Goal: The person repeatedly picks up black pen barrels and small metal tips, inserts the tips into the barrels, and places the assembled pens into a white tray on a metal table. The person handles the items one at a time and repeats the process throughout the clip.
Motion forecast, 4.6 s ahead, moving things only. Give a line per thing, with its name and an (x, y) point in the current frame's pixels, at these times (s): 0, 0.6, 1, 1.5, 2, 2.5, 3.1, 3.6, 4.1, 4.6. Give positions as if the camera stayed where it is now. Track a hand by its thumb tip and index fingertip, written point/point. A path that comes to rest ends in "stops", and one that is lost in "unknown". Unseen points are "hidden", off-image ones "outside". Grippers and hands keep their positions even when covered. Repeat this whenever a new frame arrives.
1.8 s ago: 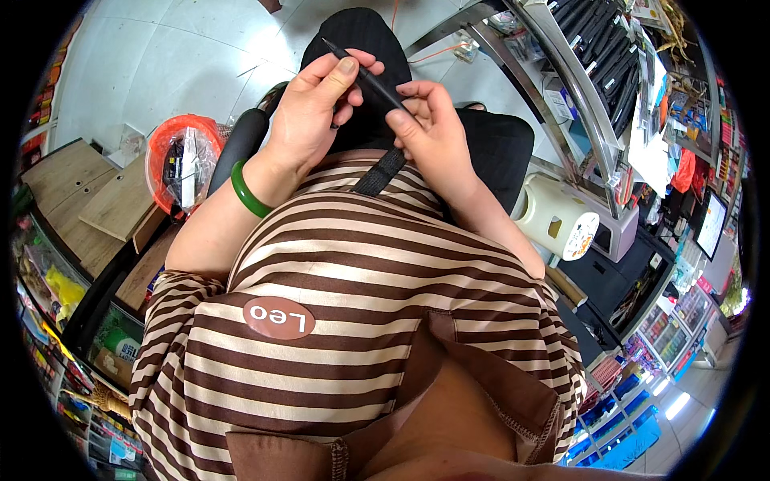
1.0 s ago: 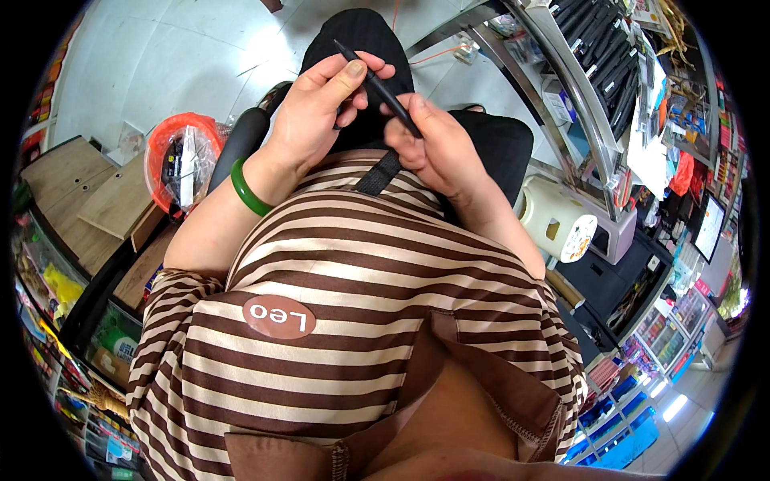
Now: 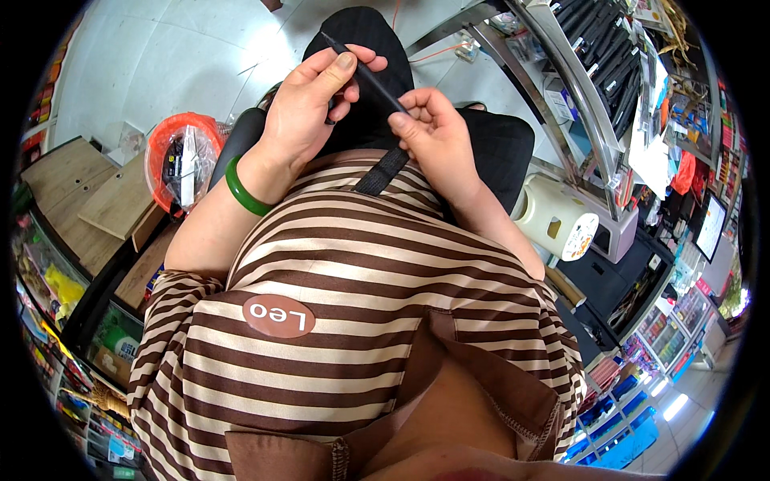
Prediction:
black pen: (371, 82) (373, 92) (436, 93) (451, 107) (603, 150) (655, 202) (653, 129) (650, 122) stops
black pen cap: (331, 113) (332, 118) (337, 104) (347, 127) (524, 112) (624, 124) hidden hidden hidden hidden
left hand: (348, 54)/(370, 58) (353, 62)/(374, 67) (312, 31)/(390, 52) (351, 50)/(415, 92) (379, 106)/(392, 103) (584, 133)/(620, 130) (593, 128)/(624, 125) stops
right hand: (403, 104)/(393, 105) (403, 114)/(381, 130) (479, 102)/(468, 89) (500, 97)/(488, 100) (630, 162)/(620, 158) (662, 197)/(655, 188) (648, 110)/(642, 113) stops

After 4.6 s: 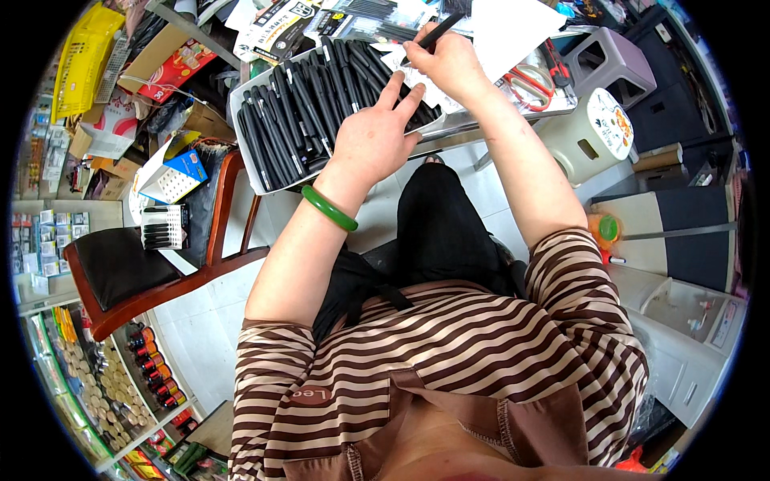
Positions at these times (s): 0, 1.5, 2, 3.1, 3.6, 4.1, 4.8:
black pen: (433, 36) (360, 254) (351, 253) hidden (157, 249) (158, 244) (157, 243)
black pen cap: hidden (333, 297) (340, 289) hidden hidden hidden (152, 249)
left hand: (414, 136)/(419, 90) (290, 266)/(364, 219) (296, 256)/(366, 234) (254, 266)/(259, 261) (154, 258)/(153, 258) (155, 250)/(154, 252) (152, 251)/(146, 251)
right hand: (407, 46)/(419, 47) (339, 284)/(344, 282) (334, 235)/(347, 234) (358, 226)/(359, 237) (375, 230)/(376, 233) stops

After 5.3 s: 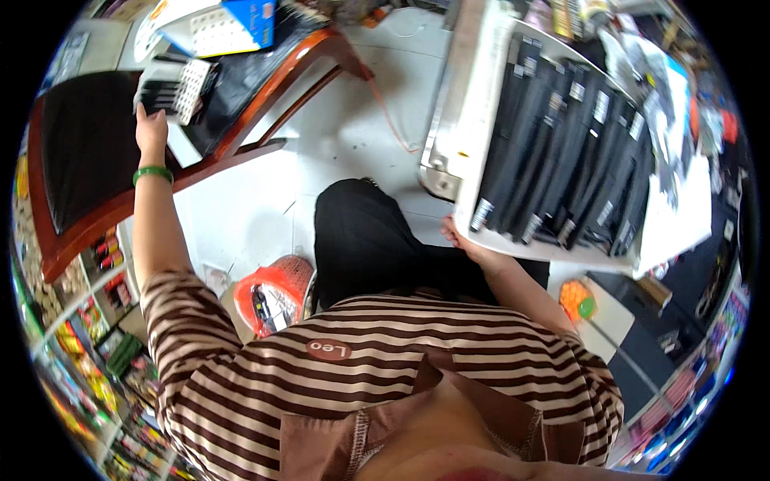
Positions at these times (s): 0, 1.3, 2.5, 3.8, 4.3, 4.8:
black pen: hidden (460, 267) (446, 311) (669, 202) (670, 196) (667, 194)
black pen cap: hidden (452, 238) (427, 306) (621, 244) stops
left hand: (161, 110)/(144, 103) (476, 289)/(475, 284) (435, 309)/(424, 305) (600, 269)/(605, 252) stops
right hand: (449, 219)/(447, 222) (471, 255)/(460, 254) (459, 323)/(450, 309) (645, 201)/(646, 191) stops

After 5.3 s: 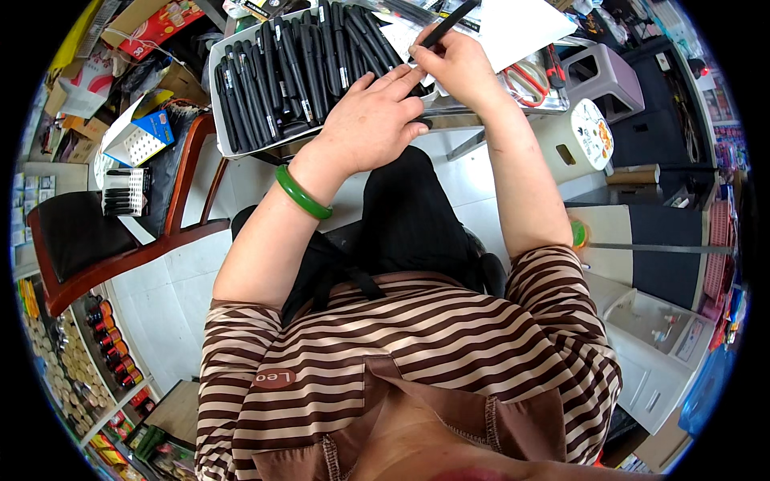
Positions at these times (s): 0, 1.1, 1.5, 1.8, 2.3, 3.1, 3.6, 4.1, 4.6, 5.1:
black pen: (444, 26) (457, 30) (445, 20) (444, 21) (444, 18) (520, 90) (531, 154) (528, 147) (350, 250) (294, 249)
black pen cap: (416, 90) (418, 90) (420, 91) (419, 90) (406, 100) (378, 121) (332, 219) (317, 237) (305, 251) (295, 263)
right hand: (417, 50)/(423, 44) (428, 49)/(430, 44) (425, 46)/(427, 40) (424, 46)/(427, 39) (422, 45)/(424, 39) (474, 93)/(470, 76) (501, 142)/(498, 139) (499, 139)/(495, 137) (365, 241)/(331, 226) (521, 85)/(516, 67)

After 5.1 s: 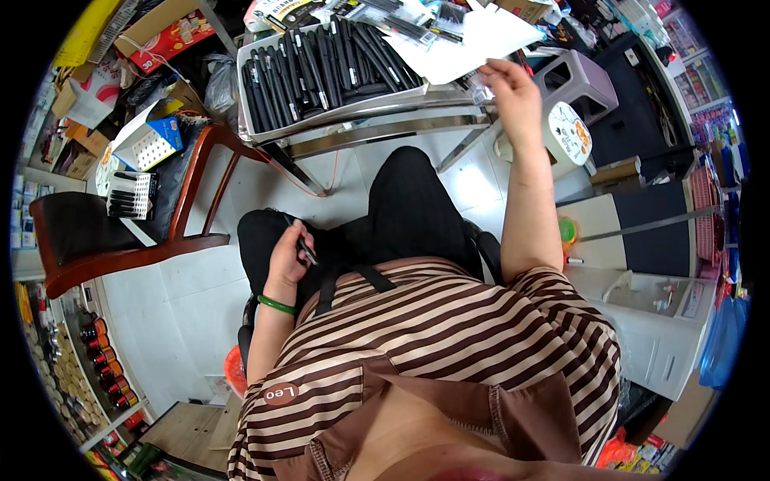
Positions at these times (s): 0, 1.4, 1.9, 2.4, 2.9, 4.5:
clear plastic refill packet: (479, 87) (490, 92) (488, 89) (477, 82) (497, 102) (461, 95)
right hand: (493, 77)/(488, 64) (494, 101)/(494, 96) (479, 88)/(473, 79) (472, 72)/(475, 74) (505, 94)/(504, 98) (496, 83)/(494, 78)

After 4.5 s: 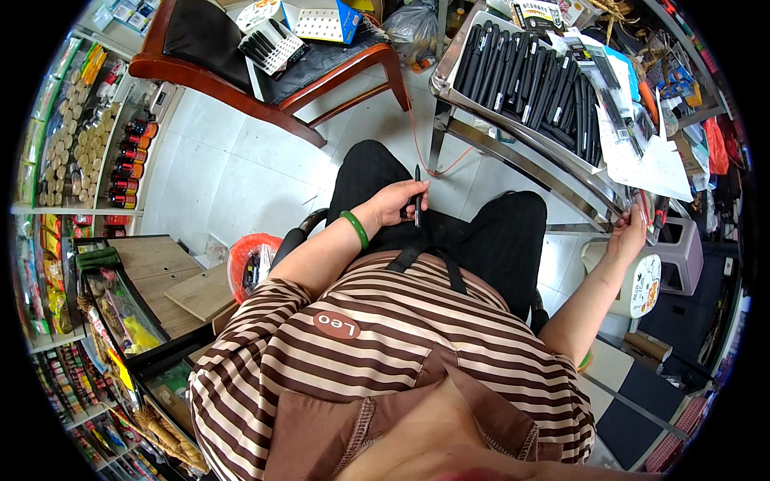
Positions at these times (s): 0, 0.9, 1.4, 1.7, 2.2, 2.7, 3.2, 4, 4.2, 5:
black pen: (417, 196) (418, 196) (420, 198) (440, 214) (432, 213) (429, 211) (418, 198) (427, 204) (431, 205) (439, 201)
black pen cap: (404, 210) (404, 211) hidden hidden hidden hidden hidden (417, 226) (414, 218) (414, 219)
thin pen refill: hidden hidden hidden (471, 218) (453, 239) (447, 232) (482, 201) (461, 230) (466, 231) hidden
left hand: (426, 183)/(426, 195) (426, 183)/(425, 195) (435, 189)/(429, 197) (464, 217)/(470, 215) (452, 220)/(460, 222) (450, 219)/(447, 222) (440, 205)/(437, 206) (439, 197)/(448, 203) (427, 183)/(449, 197) (420, 180)/(433, 187)
right hand: (637, 207)/(638, 200) (656, 261)/(647, 254) (660, 263)/(653, 265) (472, 223)/(471, 229) (456, 226)/(444, 237) (449, 228)/(437, 236) (478, 210)/(470, 210) (433, 235)/(438, 234) (439, 233)/(441, 233) (459, 224)/(462, 222)

